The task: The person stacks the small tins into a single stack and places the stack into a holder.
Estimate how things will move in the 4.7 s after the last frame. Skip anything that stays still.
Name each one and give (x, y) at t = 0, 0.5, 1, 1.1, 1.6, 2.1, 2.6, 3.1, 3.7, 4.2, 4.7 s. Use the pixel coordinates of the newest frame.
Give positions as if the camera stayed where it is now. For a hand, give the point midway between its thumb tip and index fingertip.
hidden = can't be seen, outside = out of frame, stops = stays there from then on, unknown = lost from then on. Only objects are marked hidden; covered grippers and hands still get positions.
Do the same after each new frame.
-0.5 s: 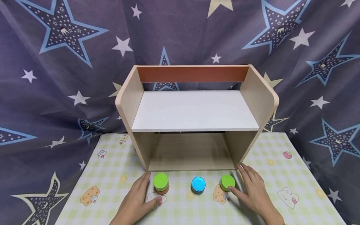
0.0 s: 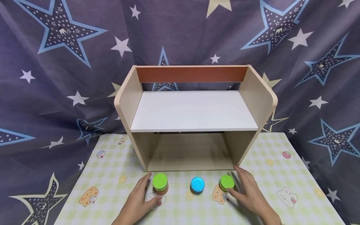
green tin: (227, 183) (227, 183) (227, 183) (227, 183) (227, 183) (227, 183) (223, 181) (217, 179) (207, 177) (201, 176) (195, 176)
right hand: (225, 176) (223, 177) (222, 179) (222, 179) (222, 179) (223, 179) (219, 177) (213, 175) (203, 173) (197, 173) (190, 173)

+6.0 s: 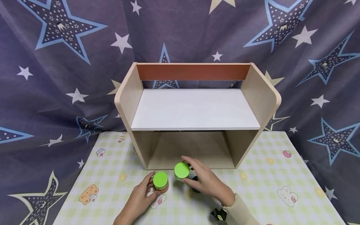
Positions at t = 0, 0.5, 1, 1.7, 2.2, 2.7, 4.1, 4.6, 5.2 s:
green tin: (182, 172) (174, 171) (164, 174) (159, 177) stops
right hand: (177, 168) (169, 167) (160, 170) (155, 172) (155, 172) (163, 170) (192, 173) (194, 178) (195, 180)

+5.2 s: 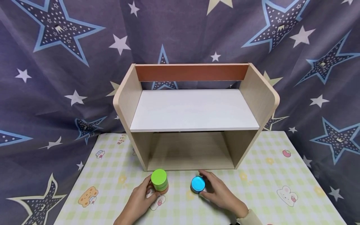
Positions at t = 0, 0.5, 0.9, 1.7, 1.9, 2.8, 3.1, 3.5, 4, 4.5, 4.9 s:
blue-lidded tin: (198, 184) (198, 184) (198, 184) (198, 183) (198, 183) (196, 182) (196, 182) (194, 180) (192, 178) (188, 176) (185, 175)
right hand: (194, 180) (194, 180) (195, 180) (194, 179) (194, 179) (193, 178) (193, 177) (191, 175) (189, 174) (186, 172) (182, 171)

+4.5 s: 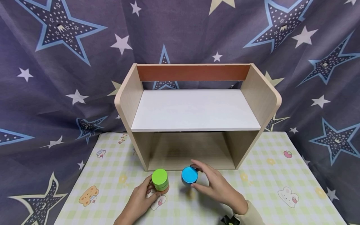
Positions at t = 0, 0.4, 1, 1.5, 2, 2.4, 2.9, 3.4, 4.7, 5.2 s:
blue-lidded tin: (190, 176) (186, 175) (180, 174) (175, 173) (168, 172) (164, 172) (160, 173) stops
right hand: (186, 172) (183, 171) (177, 169) (172, 168) (165, 168) (160, 168) (157, 168) (155, 169) (155, 170) (161, 171)

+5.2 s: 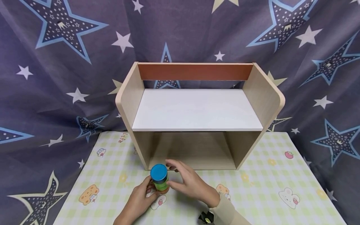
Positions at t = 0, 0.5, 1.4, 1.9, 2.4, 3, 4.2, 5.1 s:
orange tin with green lid: (162, 190) (162, 190) (162, 190) (162, 190) (162, 190) (162, 190) (170, 188) (182, 187)
blue-lidded tin: (159, 174) (159, 174) (159, 174) (159, 174) (159, 174) (159, 174) (167, 172) (182, 170)
green tin: (161, 186) (161, 186) (161, 186) (161, 186) (161, 186) (161, 186) (170, 185) (184, 184)
left hand: (155, 182) (155, 182) (156, 182) (156, 182) (155, 181) (156, 181) (164, 180) (176, 178)
right hand: (162, 171) (166, 173) (165, 178) (162, 180) (161, 179) (160, 180) (167, 179) (179, 178)

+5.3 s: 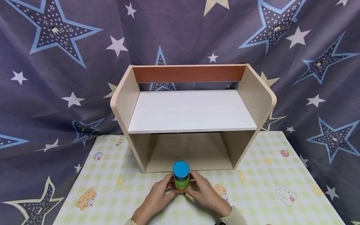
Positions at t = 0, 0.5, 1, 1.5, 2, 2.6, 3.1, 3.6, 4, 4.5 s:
orange tin with green lid: (182, 188) (187, 188) (191, 188) (194, 188) (195, 186) (195, 183) (195, 180) (195, 176) (195, 173) (195, 171)
blue-lidded tin: (181, 171) (187, 171) (192, 171) (195, 170) (196, 168) (196, 164) (196, 160) (197, 156) (197, 153) (196, 148)
green tin: (182, 184) (187, 183) (192, 183) (194, 182) (195, 180) (195, 177) (196, 174) (196, 169) (196, 167) (196, 162)
left hand: (175, 180) (181, 179) (185, 179) (188, 178) (189, 177) (188, 174) (188, 172) (188, 169) (188, 165) (187, 163)
right hand: (178, 179) (184, 178) (188, 178) (191, 177) (192, 176) (192, 174) (193, 170) (194, 167) (195, 165) (195, 161)

